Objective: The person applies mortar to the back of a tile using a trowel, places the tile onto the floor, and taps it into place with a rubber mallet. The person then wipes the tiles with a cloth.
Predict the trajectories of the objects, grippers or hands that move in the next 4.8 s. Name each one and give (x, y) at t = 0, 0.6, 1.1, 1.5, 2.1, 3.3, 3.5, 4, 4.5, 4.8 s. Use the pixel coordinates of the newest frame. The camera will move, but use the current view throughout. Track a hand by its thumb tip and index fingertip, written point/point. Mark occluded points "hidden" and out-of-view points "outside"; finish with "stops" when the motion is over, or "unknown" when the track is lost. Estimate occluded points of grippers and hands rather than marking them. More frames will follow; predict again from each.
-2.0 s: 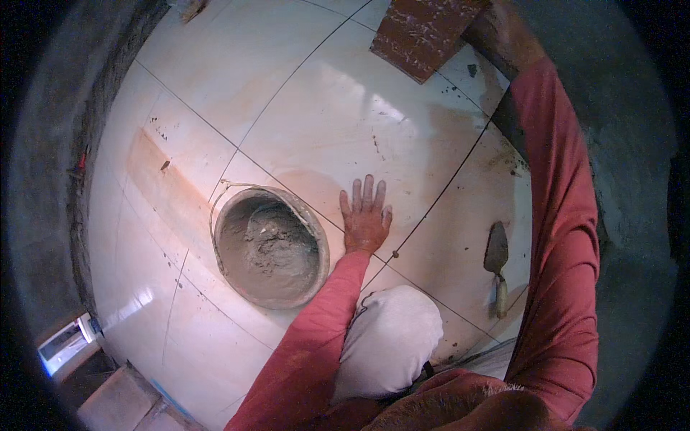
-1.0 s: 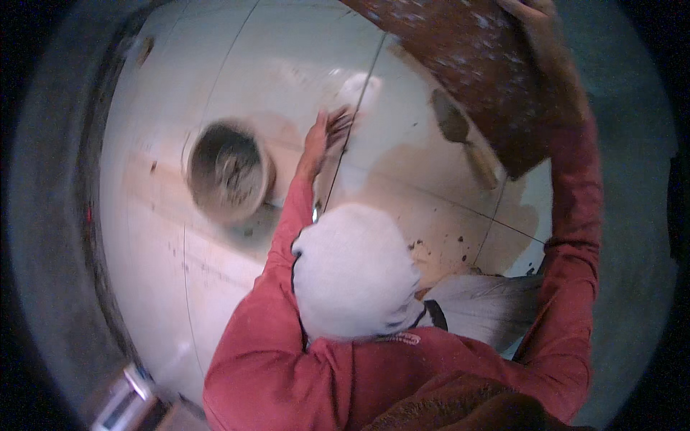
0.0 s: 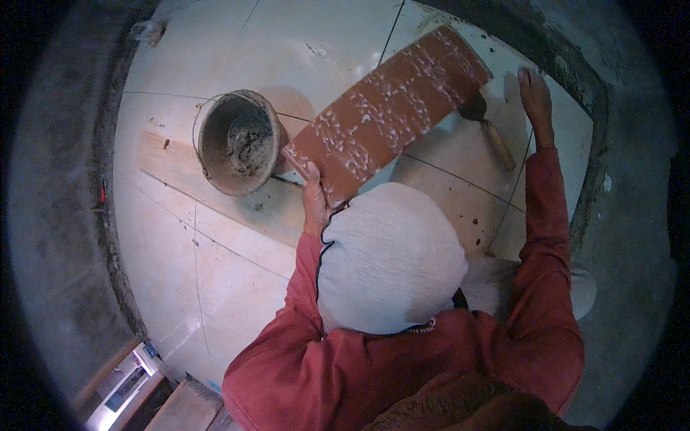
long white tile with brown back: (390, 110) (385, 115) (383, 119) (377, 124) (370, 139) (386, 126) (382, 127) (386, 117) (386, 122) (381, 127)
wooden-handled trowel: (482, 121) (495, 135) (493, 99) (268, 107) (270, 148) (291, 135) (395, 95) (470, 56) (464, 69) (449, 94)
left hand: (308, 164)/(322, 161) (320, 161)/(336, 152) (327, 156)/(339, 152) (318, 161)/(337, 144) (311, 159)/(329, 137) (318, 161)/(334, 144) (314, 162)/(331, 144) (314, 164)/(332, 149) (304, 171)/(322, 150) (293, 180)/(316, 153)
right hand: (515, 71)/(519, 66) (494, 159)/(505, 144) (502, 129)/(499, 116) (289, 107)/(283, 83) (279, 146)/(279, 138) (306, 137)/(308, 110) (423, 110)/(426, 86) (498, 84)/(498, 67) (475, 74)/(479, 66) (469, 104)/(473, 104)

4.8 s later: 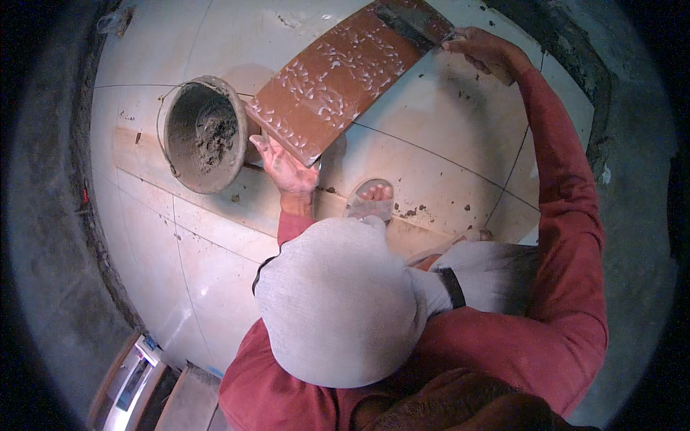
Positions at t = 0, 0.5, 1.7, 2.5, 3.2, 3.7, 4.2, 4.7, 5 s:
wooden-handled trowel: (423, 38) (402, 71) (411, 43) (447, 24) (367, 114) (400, 42) (416, 56) (420, 133) (362, 148)
left hand: (251, 138)/(275, 108) (250, 142)/(279, 103) (263, 135)/(284, 107) (265, 137)/(286, 113) (254, 139)/(288, 105) (252, 138)/(286, 104) unknown
right hand: (445, 45)/(450, 47) (411, 85)/(419, 82) (440, 55)/(432, 45) (460, 38)/(466, 44) (371, 135)/(391, 137) (429, 58)/(430, 50) (433, 70)/(442, 74) (439, 159)/(452, 152) (379, 170)/(390, 157)

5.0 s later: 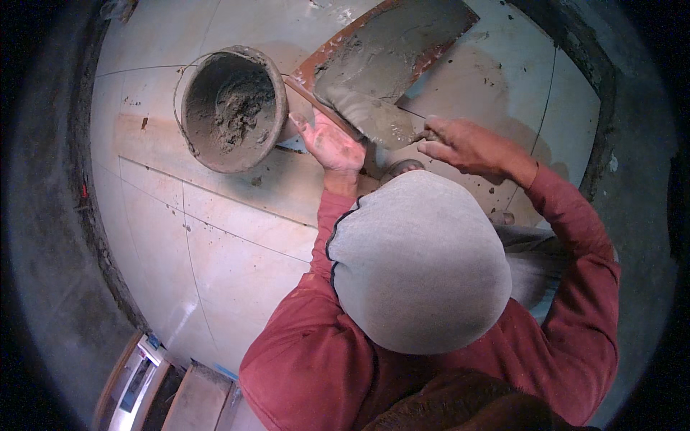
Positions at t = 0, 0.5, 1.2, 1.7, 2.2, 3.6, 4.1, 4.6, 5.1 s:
long white tile with brown back: (383, 54) (390, 50) (407, 37) (400, 30) outside (536, 9) (484, 18) outside outside
wooden-handled trowel: (397, 129) (478, 47) (245, 122) (266, 106) stops
left hand: (289, 115)/(321, 78) (295, 118)/(318, 85) (319, 115)/(331, 92) (319, 89)/(334, 61) (391, 17)/outside (394, 23)/(378, 5) (391, 24)/(374, 6) unknown
right hand: (426, 148)/(432, 137) (484, 60)/(492, 63) (253, 120)/(263, 109) (420, 94)/(436, 74) (472, 51)/(480, 39) (617, 50)/(607, 45) (554, 89)/(545, 83) (562, 36)/(553, 32) (548, 30)/(553, 33)

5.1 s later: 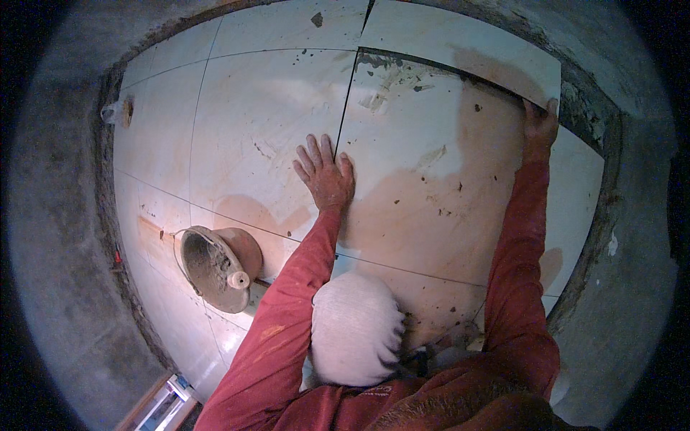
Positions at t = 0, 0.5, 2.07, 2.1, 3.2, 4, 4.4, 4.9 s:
long white tile with brown back: (469, 43) (463, 45) (455, 48) (456, 47) (468, 58) stops
left hand: (343, 156)/(323, 137) (343, 156)/(323, 136) (345, 159)/(325, 139) (345, 159)/(325, 139) (337, 154)/(317, 135) (331, 135)/(315, 112) (380, 65)/(385, 48) (414, 67)/(403, 47)
right hand: (533, 95)/(541, 92) (531, 100)/(532, 98) (394, 48)/(406, 26) (391, 49)/(405, 27) (451, 79)/(445, 70) (463, 360)/(465, 358) (411, 346)/(414, 345) (403, 355)/(410, 354)

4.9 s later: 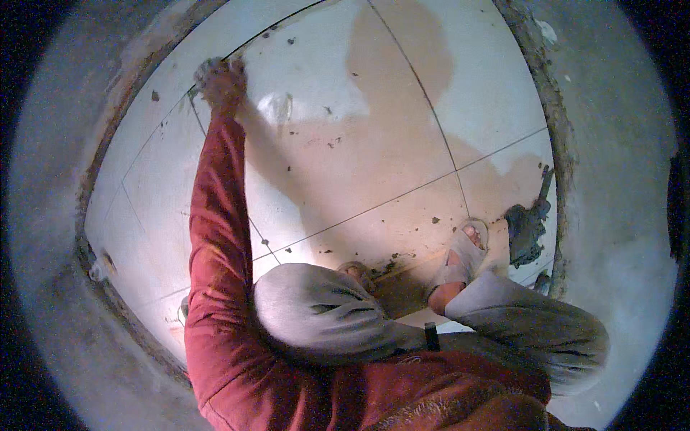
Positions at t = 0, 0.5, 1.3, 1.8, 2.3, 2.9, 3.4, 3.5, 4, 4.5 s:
rubber mallet with wooden handle: hidden hidden (237, 14) (233, 20) (241, 23) (259, 22) (308, 0) outside outside hidden
left hand: (241, 60)/(222, 55) (245, 44)/(221, 44) (238, 48)/(221, 44) (237, 50)/(222, 44) (239, 51)/(223, 44) (245, 54)/(230, 50) (234, 57)/(220, 49) (234, 57)/(220, 50) (244, 56)/(231, 54) (229, 55)/(214, 59)
right hand: (449, 294)/(457, 288) (612, 237)/(619, 219) (256, 29)/(254, 22) (251, 35)/(253, 21) (254, 43)/(249, 29) (257, 36)/(255, 19) (313, 23)/outside (331, 21)/(334, 1) (353, 4)/outside (221, 44)/(217, 30)

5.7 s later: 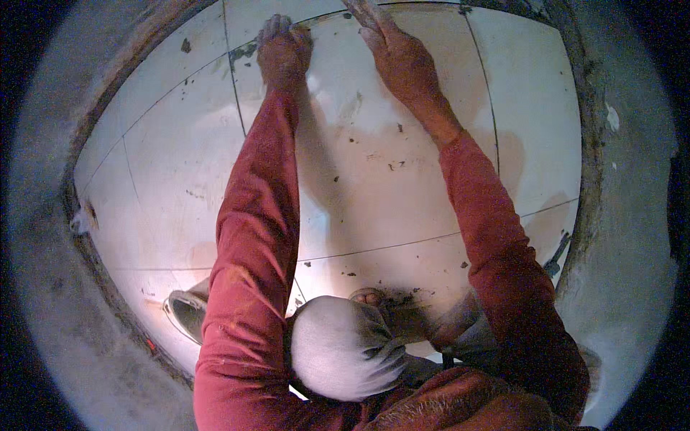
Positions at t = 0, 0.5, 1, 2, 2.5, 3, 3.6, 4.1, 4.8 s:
rubber mallet with wooden handle: (358, 10) (418, 10) (456, 20) outside (307, 2) outside outside outside (384, 8)
left hand: (299, 28)/(290, 22) (293, 28)/(284, 22) (293, 29)/(283, 21) (299, 28)/(288, 18) (297, 27)/(287, 18) (314, 29)/(301, 25) (303, 28)/(293, 15) (301, 29)/(293, 15) (295, 24)/(276, 19)
right hand: (366, 37)/(373, 14) (417, 37)/(426, 20) (459, 32)/(463, 22) outside (311, 14)/outside (344, 18)/(344, 2) (438, 21)/outside (441, 19)/outside (392, 31)/(397, 11)

